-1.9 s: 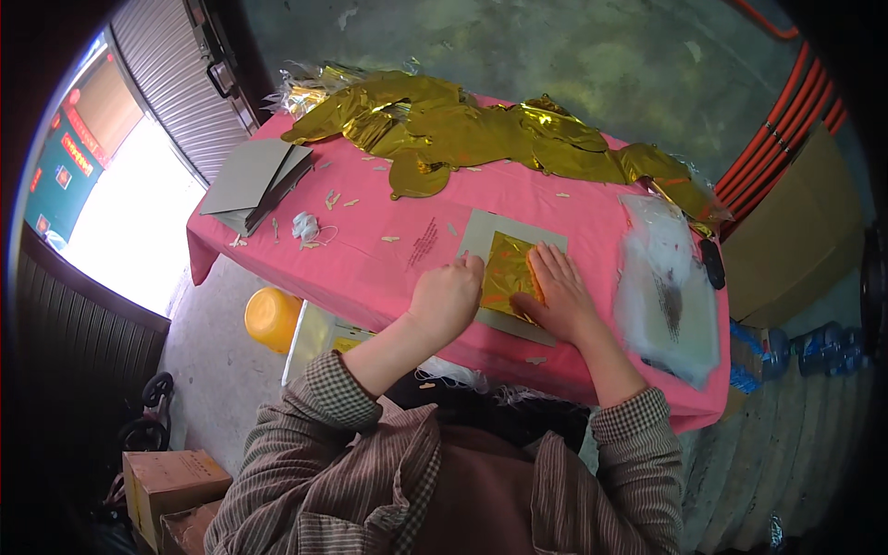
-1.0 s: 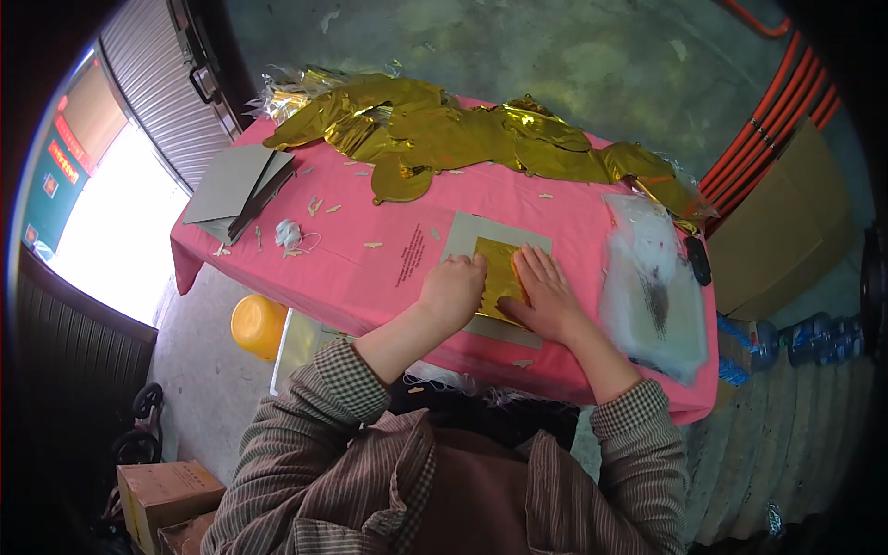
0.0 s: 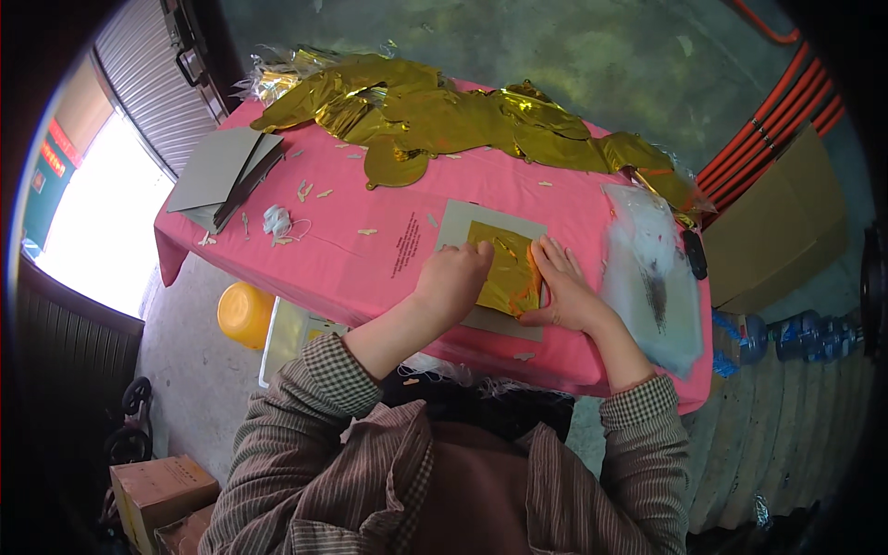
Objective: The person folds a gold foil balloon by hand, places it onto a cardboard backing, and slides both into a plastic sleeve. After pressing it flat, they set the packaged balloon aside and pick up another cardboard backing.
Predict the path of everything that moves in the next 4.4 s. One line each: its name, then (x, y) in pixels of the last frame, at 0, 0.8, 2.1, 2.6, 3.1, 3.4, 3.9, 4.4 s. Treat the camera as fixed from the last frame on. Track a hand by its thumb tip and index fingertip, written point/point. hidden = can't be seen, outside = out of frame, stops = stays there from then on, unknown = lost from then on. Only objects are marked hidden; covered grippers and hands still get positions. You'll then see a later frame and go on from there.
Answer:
folded gold foil balloon: (502, 269) (485, 266) (483, 271) (471, 269) (451, 261) (454, 260) (486, 263) (474, 261)
grey cardboard backing: (491, 266) (472, 265) (466, 268) (452, 265) (432, 259) (427, 260) (471, 256) (466, 254)
clear plastic sleeve with warning text: (404, 247) (398, 248) (407, 256) (410, 258) (412, 256) (419, 259) (471, 256) (466, 254)
left hand: (475, 279)/(473, 261) (440, 311)/(456, 218) (442, 318)/(466, 231) (441, 319)/(463, 230) (445, 316)/(468, 228) (481, 304)/(459, 248) (467, 314)/(495, 255) (504, 359)/(510, 316)

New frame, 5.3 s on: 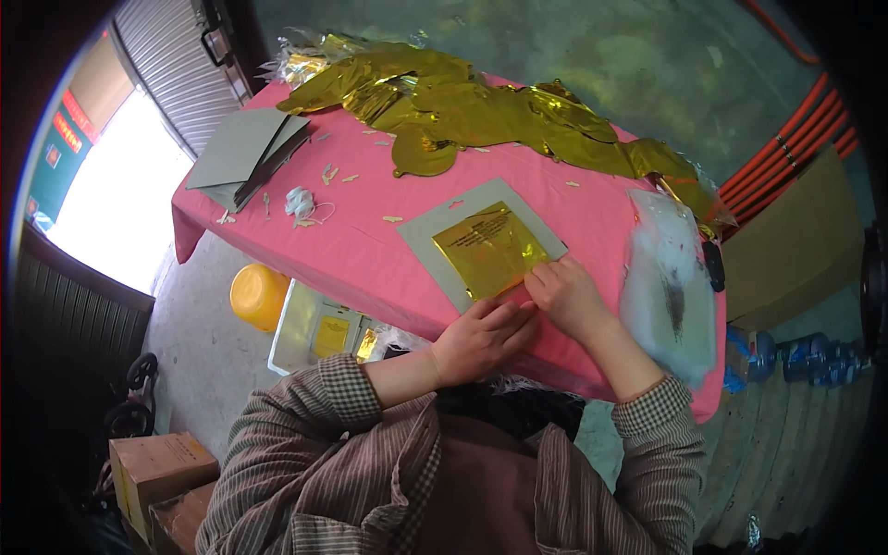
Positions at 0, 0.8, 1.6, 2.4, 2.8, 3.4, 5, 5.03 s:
grey cardboard backing: (483, 244) (485, 241) (489, 241) (487, 238) (484, 242) (494, 238) (501, 236) (501, 237)
clear plastic sleeve with warning text: (483, 244) (485, 241) (489, 241) (486, 238) (484, 242) (494, 238) (501, 236) (501, 237)
left hand: (510, 351)/(533, 320) (490, 287)/(493, 242) (491, 304)/(502, 267) (486, 283)/(482, 272) (493, 305)/(492, 269) (491, 300)/(495, 268) (478, 282)/(494, 274) (477, 282)/(493, 274)
right hand: (536, 290)/(539, 289) (671, 265)/(676, 263) (671, 267)/(678, 267) (577, 287)/(586, 288) (553, 264)/(561, 253) (563, 267)/(568, 266) (511, 299)/(516, 291) (511, 299)/(516, 291)

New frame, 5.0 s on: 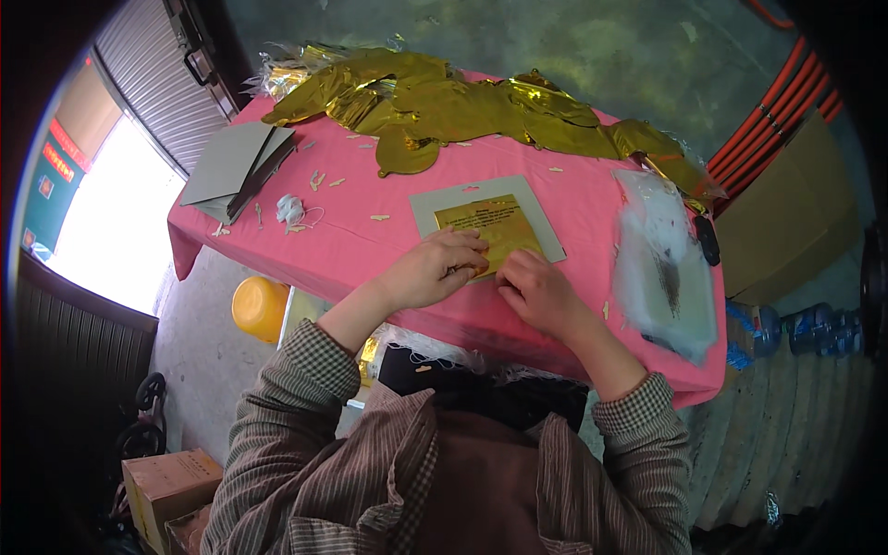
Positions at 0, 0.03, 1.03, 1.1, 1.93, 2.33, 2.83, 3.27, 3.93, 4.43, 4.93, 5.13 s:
folded gold foil balloon: (488, 233) (489, 233) (490, 234) (487, 234) (489, 236) (490, 244) (485, 251) (484, 254) (484, 256) (483, 254) (471, 267) (468, 269)
grey cardboard backing: (486, 228) (486, 228) (487, 227) (484, 227) (486, 229) (487, 237) (486, 244) (485, 247) (483, 248) (481, 247) (470, 259) (466, 261)
clear plastic sleeve with warning text: (486, 228) (486, 228) (487, 227) (484, 227) (486, 229) (487, 237) (486, 244) (485, 247) (483, 248) (481, 247) (470, 259) (466, 261)
left hand: (468, 274)/(482, 265) (467, 274)/(481, 265) (469, 278)/(481, 267) (468, 277)/(480, 266) (472, 283)/(481, 269) (459, 291)/(475, 276) (457, 321)/(460, 303) (452, 294)/(448, 290) (448, 285)/(441, 282) (420, 274)/(412, 265) (409, 295)/(399, 284) (410, 309)/(395, 326)
right hand: (501, 288)/(505, 279) (501, 289)/(505, 280) (504, 299)/(499, 287) (503, 298)/(498, 287) (574, 339)/(582, 329) (664, 365)/(668, 365) (616, 302)/(609, 300) (566, 311)/(564, 294) (554, 281)/(560, 289) (553, 280)/(564, 282) (554, 288)/(561, 285) (551, 289)/(558, 286)

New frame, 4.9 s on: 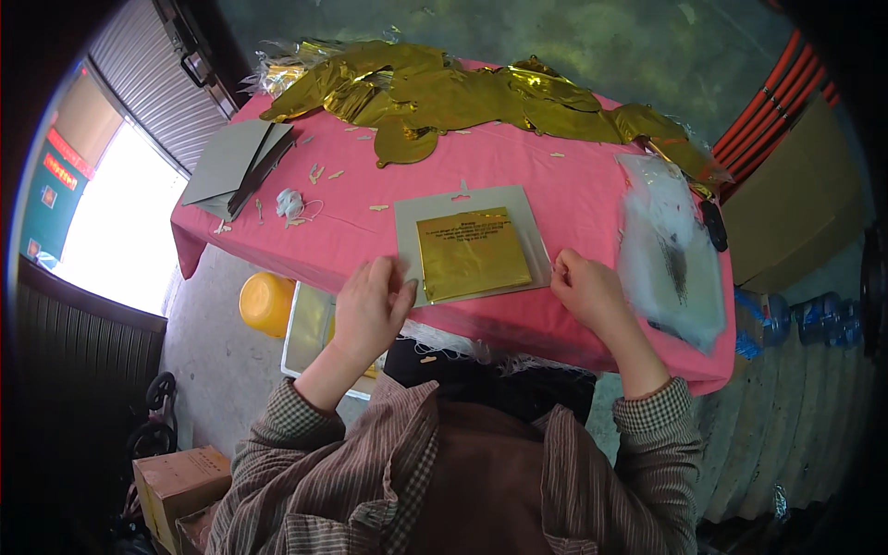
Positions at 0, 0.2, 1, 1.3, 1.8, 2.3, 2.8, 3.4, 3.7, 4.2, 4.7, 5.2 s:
folded gold foil balloon: (472, 254) (469, 256) (491, 201) (485, 200) (477, 199) (503, 203) (503, 192) (508, 186) (492, 189) (484, 188) (491, 183) (358, 203)
grey cardboard backing: (470, 246) (466, 248) (495, 187) (487, 184) (479, 184) (508, 185) (509, 178) (511, 170) (499, 171) (491, 169) (497, 165) (363, 182)
clear plastic sleeve with warning text: (470, 246) (466, 248) (495, 187) (487, 184) (479, 184) (508, 185) (509, 178) (511, 170) (499, 171) (491, 169) (497, 165) (363, 182)
left hand: (409, 284)/(398, 272) (411, 298)/(396, 316) (427, 225)/(426, 217) (428, 219)/(430, 203) (421, 215)/(426, 199) (431, 224)/(439, 213) (429, 217)/(439, 222) (443, 221)/(455, 217) (466, 216)/(466, 203) (435, 200)/(456, 194) (458, 220)/(469, 210) (339, 253)/(344, 244)
right hand: (557, 274)/(564, 271) (555, 275)/(562, 272) (555, 225)/(551, 224) (553, 225)/(550, 230) (549, 230)/(548, 235) (537, 240)/(535, 231) (531, 255)/(532, 247) (533, 251)/(533, 247) (528, 254)/(529, 258) (529, 250)/(538, 266) (532, 247)/(535, 257) (544, 238)/(533, 236)

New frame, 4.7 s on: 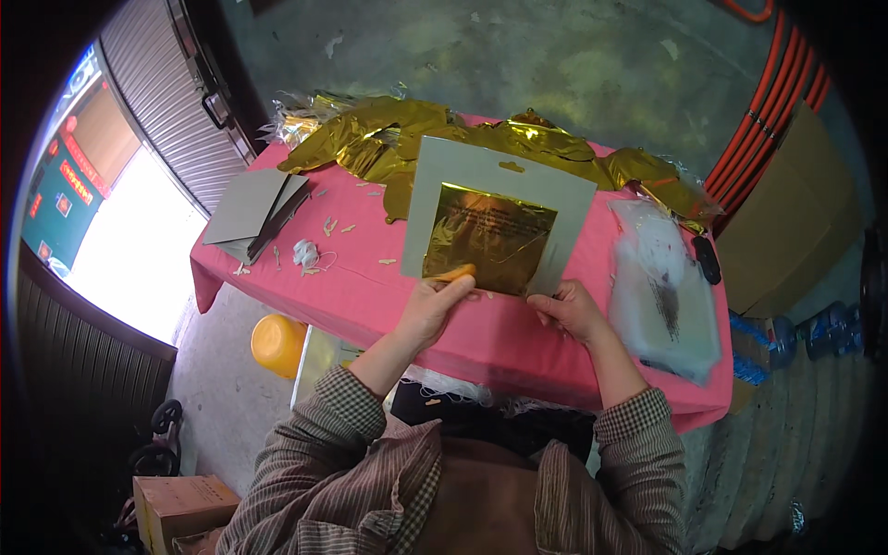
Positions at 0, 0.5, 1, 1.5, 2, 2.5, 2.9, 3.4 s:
folded gold foil balloon: (488, 240) (369, 257) (323, 402) (357, 358) (341, 380) stops
grey cardboard backing: (494, 223) (374, 238) (330, 400) (357, 355) (341, 377) stops
clear plastic sleeve with warning text: (494, 223) (374, 238) (330, 400) (357, 355) (341, 377) stops
left hand: (460, 274)/(470, 265) (352, 302)/(356, 294) (308, 409)/(314, 404) (346, 375)/(351, 377) (367, 355)/(372, 363) (285, 222)/(274, 219) (273, 229)/(266, 223) (413, 225)/(412, 219)
right hand: (529, 298)/(531, 306) (540, 288)/(530, 287) (546, 284)/(536, 282) (551, 287)/(542, 284) (545, 286)/(541, 284) (539, 295)/(537, 293) (460, 293)/(459, 276) (457, 216)/(461, 190)

